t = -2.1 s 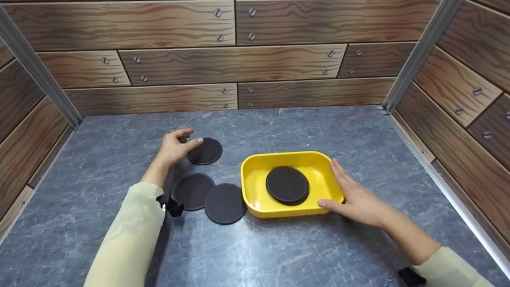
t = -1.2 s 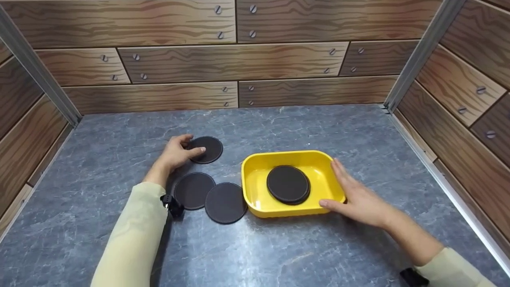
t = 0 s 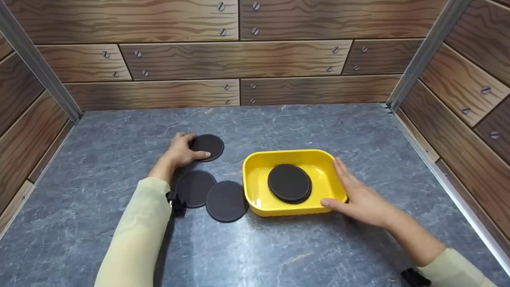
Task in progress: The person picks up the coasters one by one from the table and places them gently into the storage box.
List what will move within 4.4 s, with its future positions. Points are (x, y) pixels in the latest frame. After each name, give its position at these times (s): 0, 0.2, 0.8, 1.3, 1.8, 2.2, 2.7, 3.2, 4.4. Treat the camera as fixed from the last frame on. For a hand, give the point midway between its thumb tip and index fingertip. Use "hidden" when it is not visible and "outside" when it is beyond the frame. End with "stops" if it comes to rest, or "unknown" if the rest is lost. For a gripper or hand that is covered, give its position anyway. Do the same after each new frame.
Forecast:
round black coaster: (206, 147) (206, 147) (206, 147) (203, 145) (200, 145) (205, 141) (227, 140) (257, 149) (288, 174)
left hand: (212, 147) (212, 148) (210, 149) (209, 141) (210, 143) (214, 141) (235, 139) (263, 147) (293, 171)

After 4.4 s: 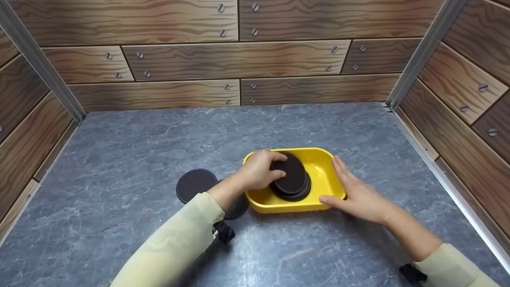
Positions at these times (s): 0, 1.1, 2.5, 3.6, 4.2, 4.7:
left hand: (292, 169) (283, 161) (203, 179) (206, 185) stops

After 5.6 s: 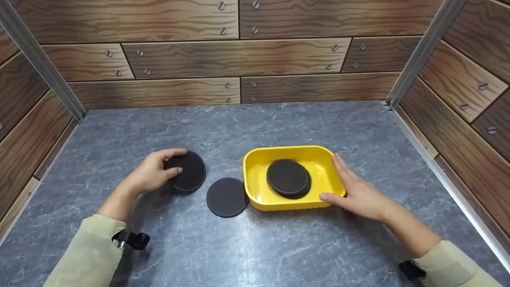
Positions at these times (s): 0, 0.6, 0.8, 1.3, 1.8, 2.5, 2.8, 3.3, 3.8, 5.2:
round black coaster: (186, 171) (196, 156) (206, 153) (236, 152) (264, 160) (283, 169) (286, 172) stops
left hand: (195, 164) (202, 153) (212, 149) (243, 148) (271, 156) (289, 166) (290, 167) (286, 162) (252, 151) (236, 193)

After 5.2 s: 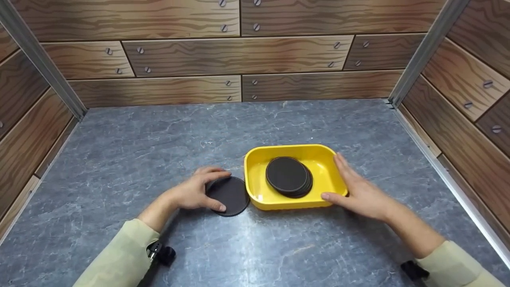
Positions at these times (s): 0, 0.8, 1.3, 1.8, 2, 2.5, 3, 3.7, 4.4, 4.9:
round black coaster: (228, 196) (228, 195) (228, 195) (224, 194) (219, 190) (209, 180) (219, 156) (267, 156) (279, 168) (287, 172)

